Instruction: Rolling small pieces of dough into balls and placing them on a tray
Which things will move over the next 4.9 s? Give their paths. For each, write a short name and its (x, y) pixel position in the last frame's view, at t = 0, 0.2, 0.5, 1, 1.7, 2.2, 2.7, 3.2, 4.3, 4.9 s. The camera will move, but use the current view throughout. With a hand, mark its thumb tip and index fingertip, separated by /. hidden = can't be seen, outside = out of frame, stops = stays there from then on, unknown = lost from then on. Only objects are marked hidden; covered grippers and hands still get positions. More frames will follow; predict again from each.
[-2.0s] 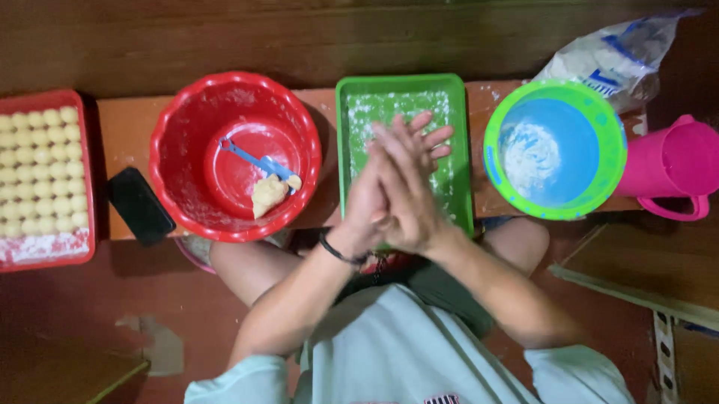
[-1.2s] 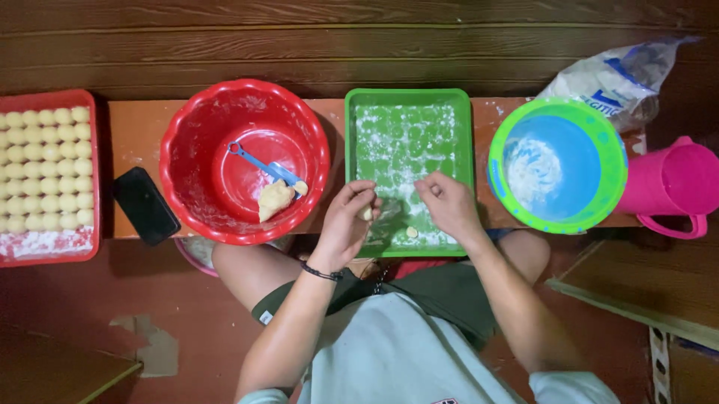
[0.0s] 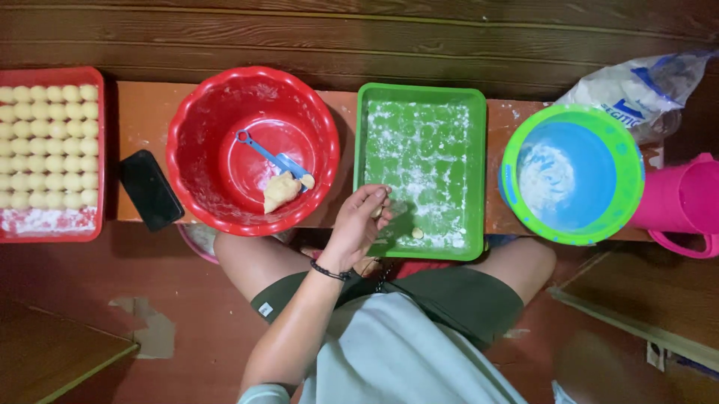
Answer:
pale dough ball: (377, 211) (373, 210) (373, 209) (383, 204) (408, 215) (407, 218) (409, 220) (408, 219) (404, 223) (402, 228)
left hand: (382, 192)/(388, 190) (377, 192)/(383, 190) (377, 193)/(383, 191) (391, 205)/(404, 199) (407, 233)/(405, 199) (407, 228)/(404, 206) (408, 225)/(405, 216) stops
right hand: (459, 248)/(444, 223) (472, 244)/(462, 225) (512, 252)/(516, 240) (432, 223)/(426, 201) (417, 225)/(418, 200) (416, 227)/(414, 205) (418, 226)/(415, 212) (411, 230)/(416, 203) (411, 228)/(411, 206) (410, 227)/(405, 216)

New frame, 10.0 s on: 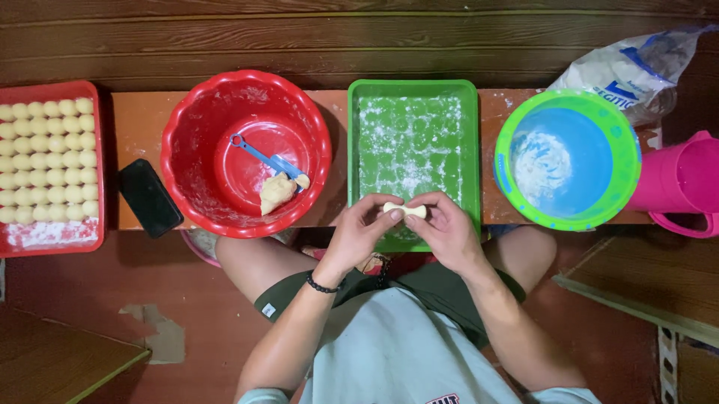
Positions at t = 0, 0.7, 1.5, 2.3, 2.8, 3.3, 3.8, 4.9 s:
pale dough ball: (404, 210) (400, 211) (401, 206) (402, 217) (399, 220) (401, 228) (402, 225) (404, 222)
left hand: (399, 217)/(400, 201) (400, 217)/(398, 202) (386, 210)/(382, 199) (410, 226)/(404, 206) (409, 218)/(406, 210) (400, 206)/(409, 215) (401, 212)/(404, 209) (399, 216)/(400, 200)
right hand: (408, 221)/(409, 204) (412, 220)/(410, 204) (428, 213)/(426, 198) (415, 217)/(413, 203) (412, 216)/(407, 206) stops

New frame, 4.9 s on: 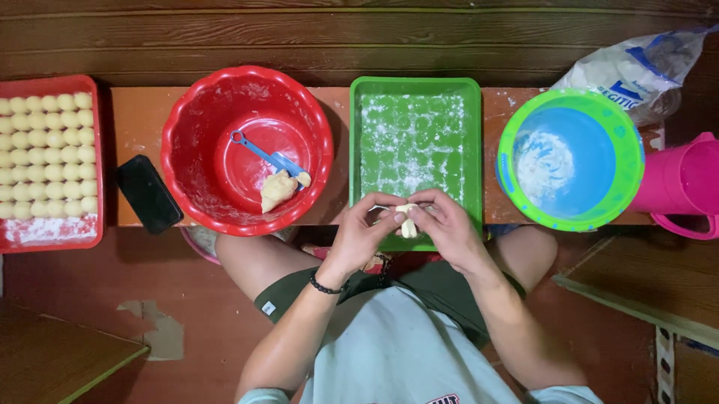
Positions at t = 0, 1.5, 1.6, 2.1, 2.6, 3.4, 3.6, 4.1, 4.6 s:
pale dough ball: (407, 220) hidden (353, 223) hidden hidden hidden hidden hidden hidden
left hand: (402, 214)/(402, 198) (319, 173)/(341, 186) (335, 175)/(362, 179) (316, 185)/(367, 149) (329, 198)/(374, 156) (383, 228)/(405, 198) (384, 218)/(411, 185) (386, 239)/(425, 181) (407, 224)/(419, 208)
right hand: (412, 212)/(409, 199) (377, 248)/(371, 216) (376, 231)/(374, 196) (313, 290)/(302, 201) (319, 325)/(310, 226) (367, 246)/(371, 159) (349, 278)/(345, 192) (351, 265)/(344, 195) (387, 214)/(384, 152)

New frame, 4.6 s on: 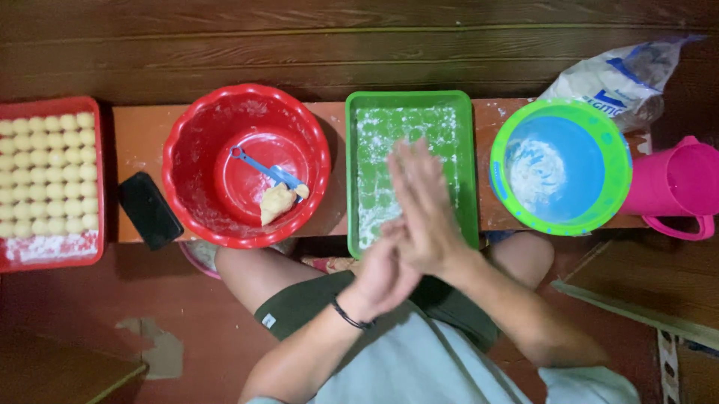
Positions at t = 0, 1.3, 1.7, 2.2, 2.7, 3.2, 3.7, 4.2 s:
left hand: (403, 230)/(415, 214) (394, 215)/(428, 196) (395, 206)/(422, 195) (393, 219)/(421, 206) (371, 199)/(406, 187) (384, 200)/(409, 188) (387, 211)/(395, 191) (380, 207)/(384, 191)
right hand: (383, 219)/(379, 160) (365, 230)/(381, 163) (354, 251)/(361, 193) (362, 240)/(369, 176) (361, 246)/(354, 201) (395, 228)/(402, 194) (401, 221)/(401, 196) (400, 215)/(401, 192)

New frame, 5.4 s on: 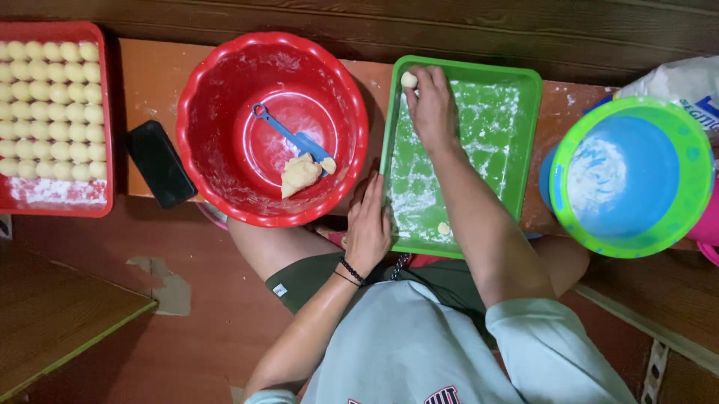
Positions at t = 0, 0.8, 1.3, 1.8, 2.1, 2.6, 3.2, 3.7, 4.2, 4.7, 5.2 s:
large dough lump: (299, 175) (304, 173) (293, 156) (238, 219) (237, 224) (430, 227) (433, 207) (433, 218) (427, 231) (427, 231) (433, 223)
small dough scrap: (444, 228) (429, 223) (418, 219) hidden hidden hidden hidden hidden hidden hidden hidden
small round dough piece: (328, 165) (328, 165) (328, 165) hidden hidden hidden (473, 204) hidden hidden hidden (465, 224)
blue plastic spatula: (291, 137) (291, 137) (291, 137) (280, 135) (286, 154) (300, 163) stops
left hand: (384, 211)/(380, 177) (312, 167)/(303, 133) (299, 160)/(283, 136) (233, 198)/(242, 180) (243, 203)/(249, 182) (440, 238)/(434, 205) (445, 215)/(436, 194) (425, 225)/(429, 204) (411, 208)/(417, 194) (406, 213)/(412, 199) (430, 229)/(436, 211)
right hand: (407, 91)/(410, 72) (436, 222)/(430, 214) (420, 205)/(403, 205) (313, 135)/(308, 134) (316, 135)/(317, 135) (452, 220)/(448, 202) (479, 201)/(478, 194) (542, 201)/(528, 248) (501, 200)/(492, 235) (457, 221)/(448, 209) (453, 227)/(459, 217)

